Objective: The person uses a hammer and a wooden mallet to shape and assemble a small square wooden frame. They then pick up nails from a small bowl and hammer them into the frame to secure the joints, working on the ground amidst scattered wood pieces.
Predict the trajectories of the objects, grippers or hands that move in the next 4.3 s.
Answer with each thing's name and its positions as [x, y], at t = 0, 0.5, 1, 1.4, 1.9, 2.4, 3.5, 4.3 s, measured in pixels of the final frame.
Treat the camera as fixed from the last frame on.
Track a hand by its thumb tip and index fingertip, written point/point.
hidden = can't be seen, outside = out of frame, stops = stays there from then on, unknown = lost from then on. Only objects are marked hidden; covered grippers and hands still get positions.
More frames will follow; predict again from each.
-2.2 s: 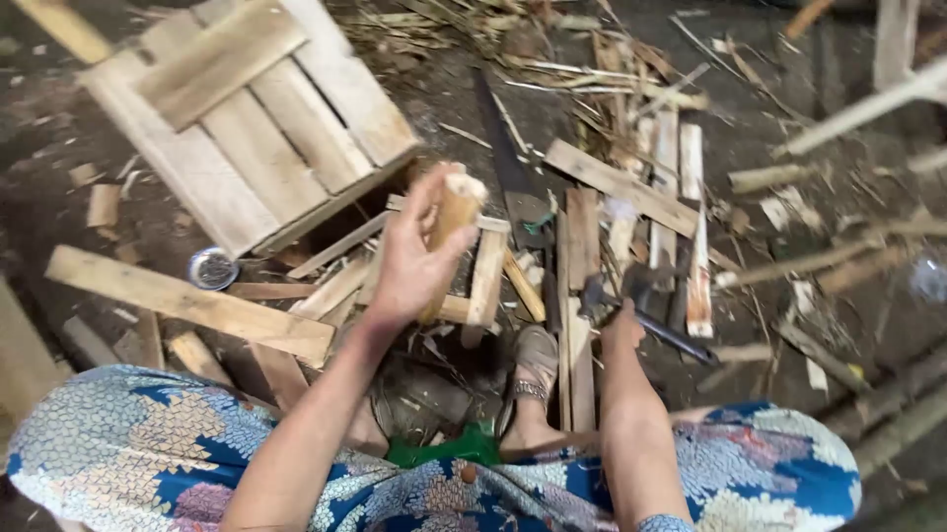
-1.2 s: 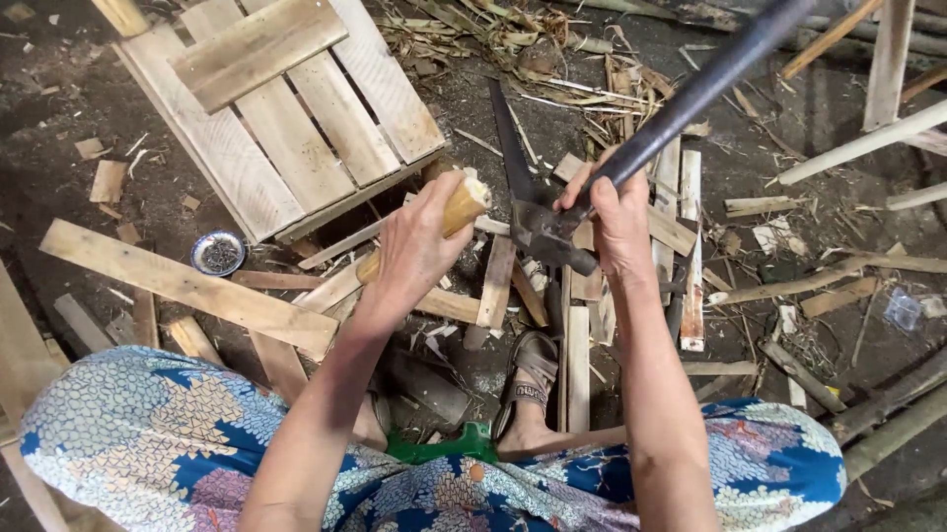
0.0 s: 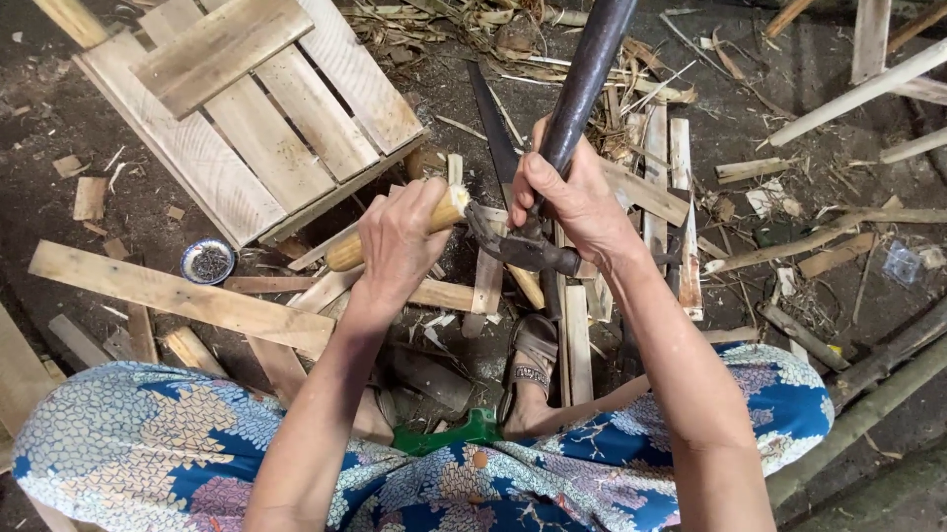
claw hammer with dark metal handle: [567, 126] [566, 129] [565, 141] [547, 148] [542, 161] [517, 191] [535, 171] [558, 191]
short round wooden leg: [397, 229] [395, 252] [408, 261] [415, 265] [415, 276] [470, 344] [431, 270] [395, 291]
left hand: [446, 221]/[440, 196] [467, 250]/[476, 261] [445, 247]/[429, 224] [449, 243]/[439, 233] [450, 256]/[446, 243] [471, 310]/[496, 299] [448, 267]/[447, 251] [442, 262]/[435, 262]
right hand: [527, 151]/[534, 148] [517, 149]/[537, 136] [525, 138]/[538, 168] [497, 148]/[512, 177] [497, 159]/[511, 187] [469, 190]/[480, 231] [490, 170]/[506, 202] [528, 167]/[529, 200]

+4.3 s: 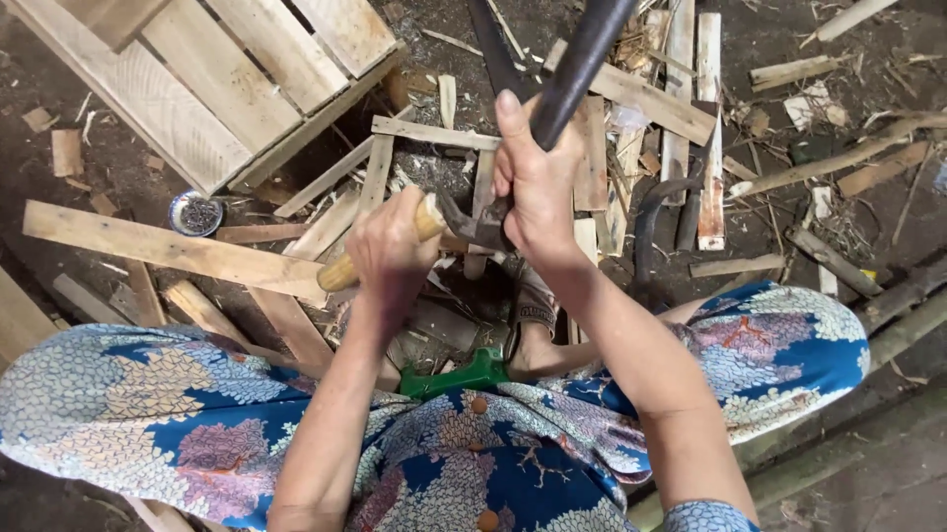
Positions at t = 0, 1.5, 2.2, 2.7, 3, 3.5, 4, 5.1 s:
claw hammer with dark metal handle: [550, 118] [517, 117] [587, 104] [563, 108] [584, 101] [554, 102] [568, 97] [571, 75]
short round wooden leg: [382, 245] [441, 263] [434, 296] [447, 294] [456, 297] [433, 285] [438, 285] [355, 227]
left hand: [432, 211]/[423, 211] [474, 278]/[459, 272] [482, 281]/[476, 261] [493, 275]/[493, 268] [503, 281]/[499, 257] [477, 262]/[478, 253] [492, 273]/[490, 257] [383, 201]/[373, 181]
right hand: [513, 91]/[517, 133] [477, 123]/[495, 144] [552, 100]/[557, 109] [521, 121]/[540, 132] [564, 94]/[562, 110] [506, 119]/[530, 134] [539, 88]/[554, 123] [511, 99]/[530, 137]

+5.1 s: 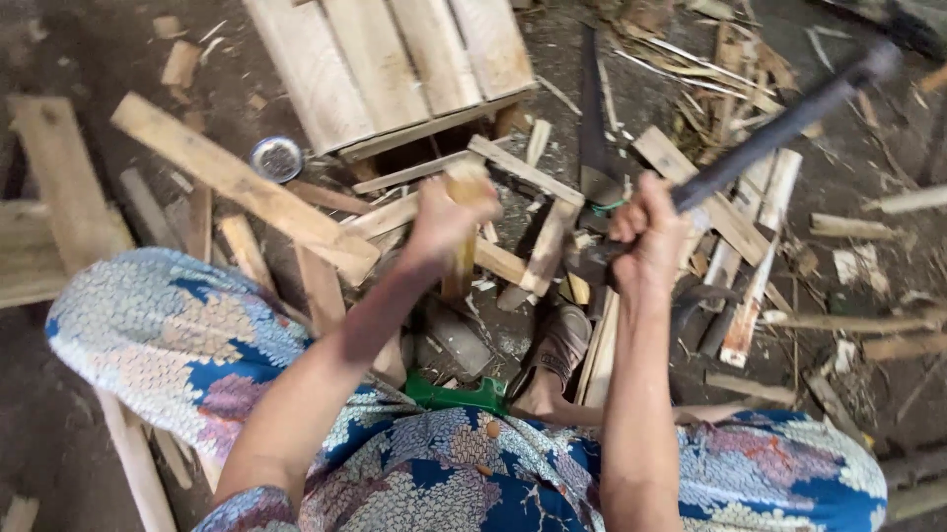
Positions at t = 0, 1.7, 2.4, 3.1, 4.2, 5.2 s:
claw hammer with dark metal handle: [725, 170] [800, 288] [787, 292] [787, 276] [712, 333] [720, 306]
short round wooden leg: [462, 229] hidden hidden [564, 231] [508, 180] [462, 175]
left hand: [498, 215]/[495, 193] outside [603, 523]/[660, 504] [603, 168]/[623, 191] [467, 123]/[498, 136] [463, 134]/[466, 148]
right hand: [656, 169]/[659, 209] [786, 257]/[760, 285] [765, 264]/[745, 291] [759, 253]/[739, 280] [683, 326]/[686, 354] [688, 305]/[714, 308]

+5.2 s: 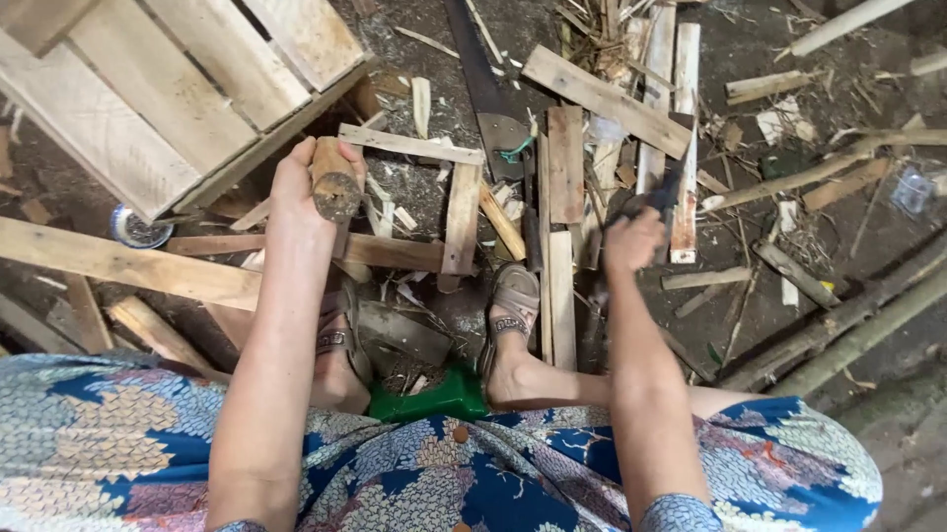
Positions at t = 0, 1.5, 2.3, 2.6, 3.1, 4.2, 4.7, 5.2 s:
claw hammer with dark metal handle: [651, 214] [617, 218] stops
short round wooden leg: [333, 177] [378, 207] [309, 187] [328, 194] [317, 219] [318, 203] [340, 189] hidden
left hand: [313, 134]/[327, 146] [404, 232]/[412, 184] [345, 148]/[330, 82] [364, 212]/[334, 179] [335, 227]/[319, 217] [349, 204]/[330, 178] [354, 179]/[347, 167] [343, 169]/[351, 158]
right hand: [625, 221]/[649, 216] [550, 221]/[569, 218] [548, 201]/[550, 199] [759, 108]/[763, 93] [472, 206]/[479, 205] [495, 172]/[492, 169] [472, 172]/[472, 166] [475, 174]/[473, 165]

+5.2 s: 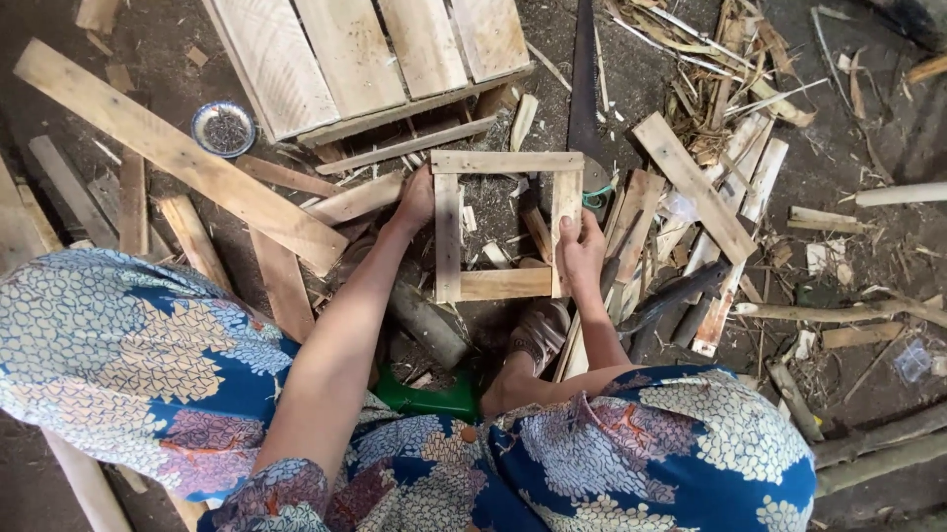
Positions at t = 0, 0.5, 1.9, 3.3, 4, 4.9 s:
left hand: [440, 163]/[446, 154] [443, 174]/[438, 150] [438, 149]/[441, 135] [427, 120]/[428, 139] [448, 143]/[452, 136] [449, 136]/[453, 146]
right hand: [571, 218]/[570, 208] [571, 220]/[571, 210] [648, 176]/[658, 153] [483, 161]/[483, 162] [480, 158]/[485, 157] [580, 137]/[580, 145]

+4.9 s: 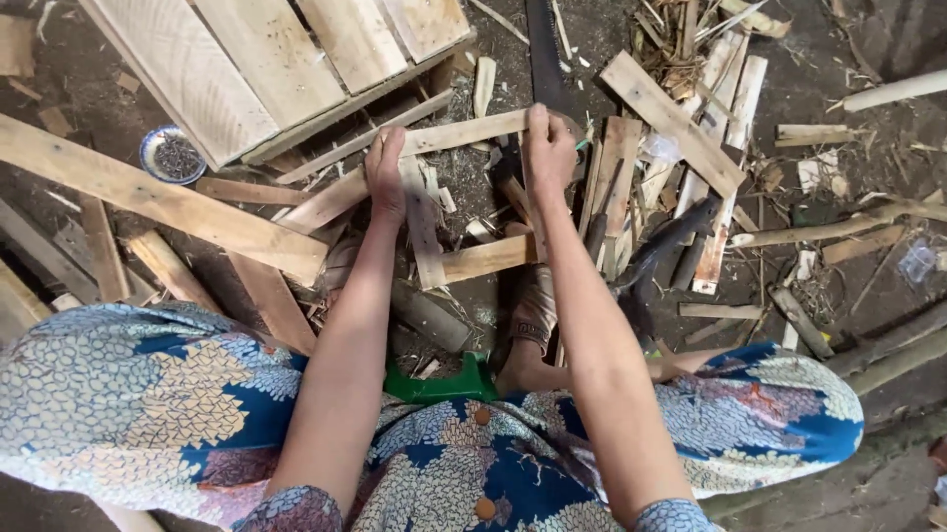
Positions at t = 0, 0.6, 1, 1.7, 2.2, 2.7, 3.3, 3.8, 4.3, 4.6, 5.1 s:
small square wooden frame: [471, 197] [473, 200] [482, 202] [491, 200] [488, 205] [484, 201] [485, 193] [479, 193] [486, 194] [494, 189] [490, 185]
left hand: [403, 129]/[410, 139] [406, 131]/[413, 138] [402, 135]/[411, 141] [409, 133]/[414, 137] [415, 133]/[410, 127] [418, 127]/[414, 118] [412, 129]/[421, 118] [413, 123]/[416, 120] [407, 129]/[412, 129] stops
right hand: [538, 105]/[541, 113] [537, 118]/[545, 121] [644, 139]/[641, 138] [677, 227]/[674, 222] [619, 169]/[615, 159] [526, 84]/[519, 70] [526, 36]/[516, 27] [586, 83]/[579, 74] [626, 234]/[626, 235] [562, 255]/[572, 235] [574, 243]/[585, 232]

